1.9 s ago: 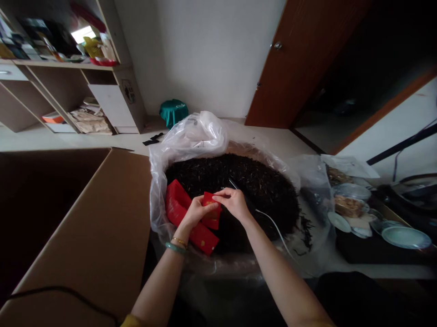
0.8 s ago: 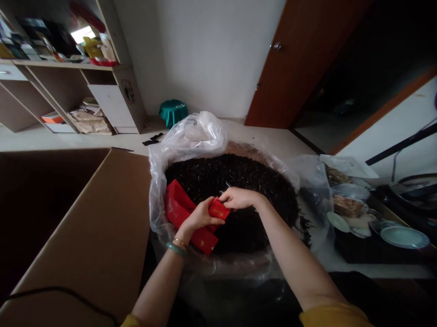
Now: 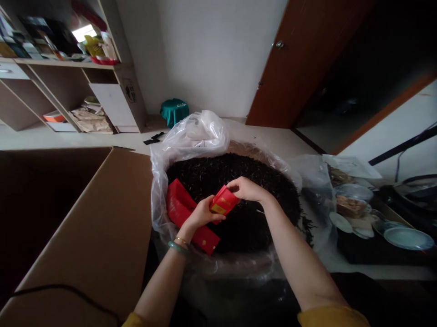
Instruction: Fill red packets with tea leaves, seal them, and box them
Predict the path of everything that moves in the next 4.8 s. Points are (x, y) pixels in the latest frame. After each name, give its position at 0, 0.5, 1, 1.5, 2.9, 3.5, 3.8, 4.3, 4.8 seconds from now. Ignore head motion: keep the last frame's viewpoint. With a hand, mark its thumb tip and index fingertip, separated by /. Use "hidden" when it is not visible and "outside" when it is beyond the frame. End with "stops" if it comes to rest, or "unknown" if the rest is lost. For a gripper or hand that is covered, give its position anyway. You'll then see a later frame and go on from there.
red tea packet with gold label: (223, 202) (214, 204) (211, 201) (211, 202) (210, 205) (212, 213) stops
black handheld heat sealer with white cord: (237, 187) (237, 187) (237, 187) (237, 187) (231, 190) (220, 195) stops
left hand: (227, 218)/(219, 205) (220, 210)/(218, 194) (219, 204)/(211, 189) (220, 207)/(212, 189) (218, 199)/(216, 197) (222, 207)/(220, 205) (222, 206)/(220, 205) (223, 207)/(221, 207) (214, 195)/(213, 191)
right hand: (228, 198)/(222, 197) (216, 201)/(211, 200) (230, 199)/(227, 194) (211, 204)/(212, 207) (233, 196)/(235, 184) (220, 201)/(217, 193) stops

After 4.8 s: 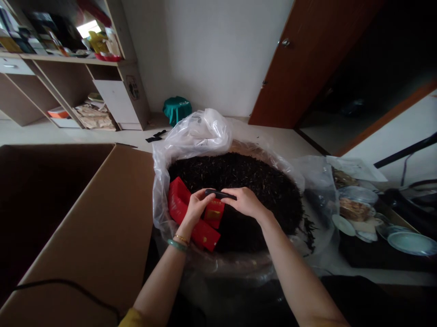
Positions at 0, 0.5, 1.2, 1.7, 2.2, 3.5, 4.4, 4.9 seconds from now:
red tea packet with gold label: (214, 213) (213, 213) (212, 209) (212, 210) (210, 185) hidden (211, 195) (211, 195)
red tea packet with gold label: hidden hidden hidden hidden hidden (213, 199) (221, 209) (230, 206)
black handheld heat sealer with white cord: (223, 194) (222, 196) (231, 184) (238, 193) stops
left hand: (216, 194)/(215, 191) (216, 195)/(215, 193) (218, 196)/(215, 193) (211, 190)/(213, 196) (198, 193)/(200, 182) (222, 206)/(223, 204) (228, 213)/(229, 214) (225, 204)/(225, 201)
right hand: (223, 199)/(217, 193) (220, 201)/(216, 194) (227, 192)/(228, 181) (218, 192)/(217, 192) (220, 186)/(220, 182) (219, 207)/(216, 194) (231, 205)/(228, 209) (234, 205)/(236, 210)

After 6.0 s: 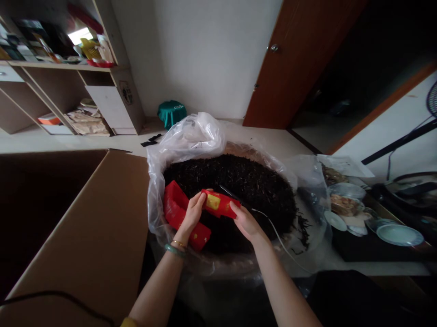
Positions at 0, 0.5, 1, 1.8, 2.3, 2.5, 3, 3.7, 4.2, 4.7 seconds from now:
red tea packet with gold label: hidden hidden hidden (201, 178) (188, 187) stops
red tea packet with gold label: (220, 203) (218, 204) (215, 202) (203, 191) (204, 192) (205, 192) (204, 191) (204, 193) stops
handful of dark tea leaves: hidden hidden hidden hidden hidden hidden hidden (224, 187) (211, 190) hidden
left hand: (206, 194)/(209, 192) (216, 211)/(218, 193) (216, 205)/(214, 192) (207, 196)/(198, 186) (207, 198)/(199, 186) (207, 199)/(200, 186) (207, 198)/(198, 186) (207, 197)/(199, 187) stops
right hand: (230, 200)/(218, 199) (223, 194)/(208, 202) (223, 189)/(214, 203) (203, 191)/(205, 177) (208, 227)/(200, 203) (205, 225)/(198, 203) (206, 222)/(200, 207) (222, 197)/(221, 189) (216, 194)/(209, 188) (208, 194)/(204, 191)

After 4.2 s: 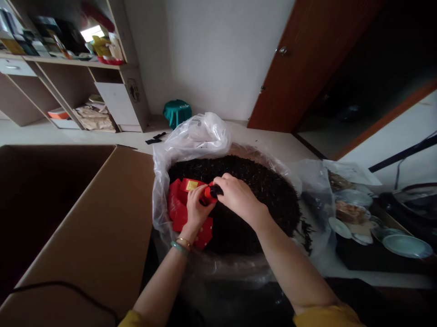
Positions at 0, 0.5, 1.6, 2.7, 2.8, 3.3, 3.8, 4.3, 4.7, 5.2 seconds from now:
red tea packet with gold label: (208, 195) (209, 195) (208, 201) (207, 198) (208, 198) (209, 200) (225, 197) (220, 208) (227, 200) (222, 208)
left hand: (213, 199)/(207, 186) (214, 199)/(207, 186) (214, 200)/(209, 193) (215, 205)/(206, 186) (215, 205)/(206, 186) (218, 205)/(208, 187) (224, 206)/(219, 201) (219, 200)/(218, 199) (209, 197)/(215, 192) (216, 199)/(218, 193)
right hand: (221, 193)/(214, 188) (214, 193)/(209, 190) (223, 206)/(221, 209) (218, 197)/(209, 188) (218, 196)/(209, 188) (214, 205)/(213, 199) (230, 187)/(232, 192) (222, 198)/(221, 192) (233, 192)/(233, 196) (226, 201)/(224, 201)

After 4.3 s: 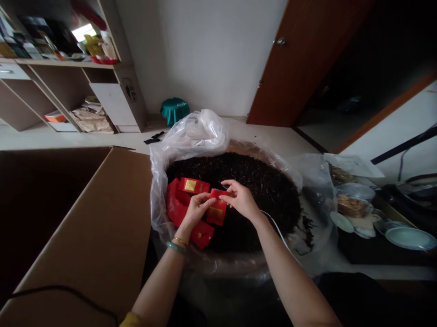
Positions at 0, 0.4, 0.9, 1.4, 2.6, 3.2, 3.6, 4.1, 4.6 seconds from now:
red tea packet with gold label: (218, 207) (226, 198) (221, 207) (218, 200) (216, 204) (214, 209) stops
left hand: (217, 199)/(216, 198) (207, 196)/(213, 190) (214, 198)/(217, 191) (222, 206)/(217, 190) (221, 209)/(221, 204) (216, 196)/(215, 201) (222, 205)/(218, 201) stops
right hand: (219, 197)/(219, 191) (231, 190)/(231, 194) (224, 200)/(223, 200) (226, 196)/(224, 194) (216, 206)/(218, 208) (218, 198)/(219, 200) (227, 196)/(228, 186) (229, 204)/(228, 187) (227, 198)/(226, 185)

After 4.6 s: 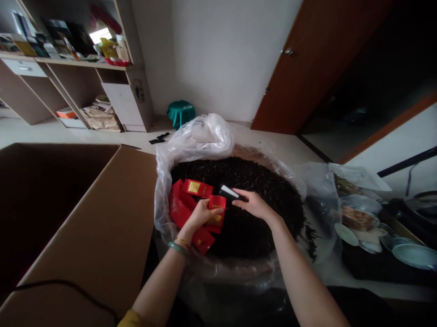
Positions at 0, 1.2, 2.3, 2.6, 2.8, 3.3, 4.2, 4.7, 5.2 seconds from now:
red tea packet with gold label: (216, 213) (217, 219) (218, 215) (215, 210) (215, 213) (220, 197) (198, 174) stops
red tea packet with gold label: hidden hidden hidden hidden hidden hidden (212, 213) (214, 198) (217, 212)
black handheld heat sealer with white cord: (233, 194) (226, 201) (229, 199) (237, 191) (237, 198) (236, 205) stops
left hand: (227, 211)/(223, 206) (228, 214)/(224, 210) (227, 209)/(225, 204) (222, 202)/(218, 197) (215, 194)/(215, 203) (202, 191)/(208, 184) (201, 200)/(186, 183) (221, 201)/(222, 205) (226, 206)/(224, 208)
right hand: (231, 202)/(230, 189) (223, 206)/(220, 199) (228, 203)/(225, 195) (235, 196)/(236, 190) (234, 199)/(234, 193) (231, 184)/(231, 187) (220, 210)/(220, 213) (215, 212)/(213, 201) (225, 205)/(221, 191)

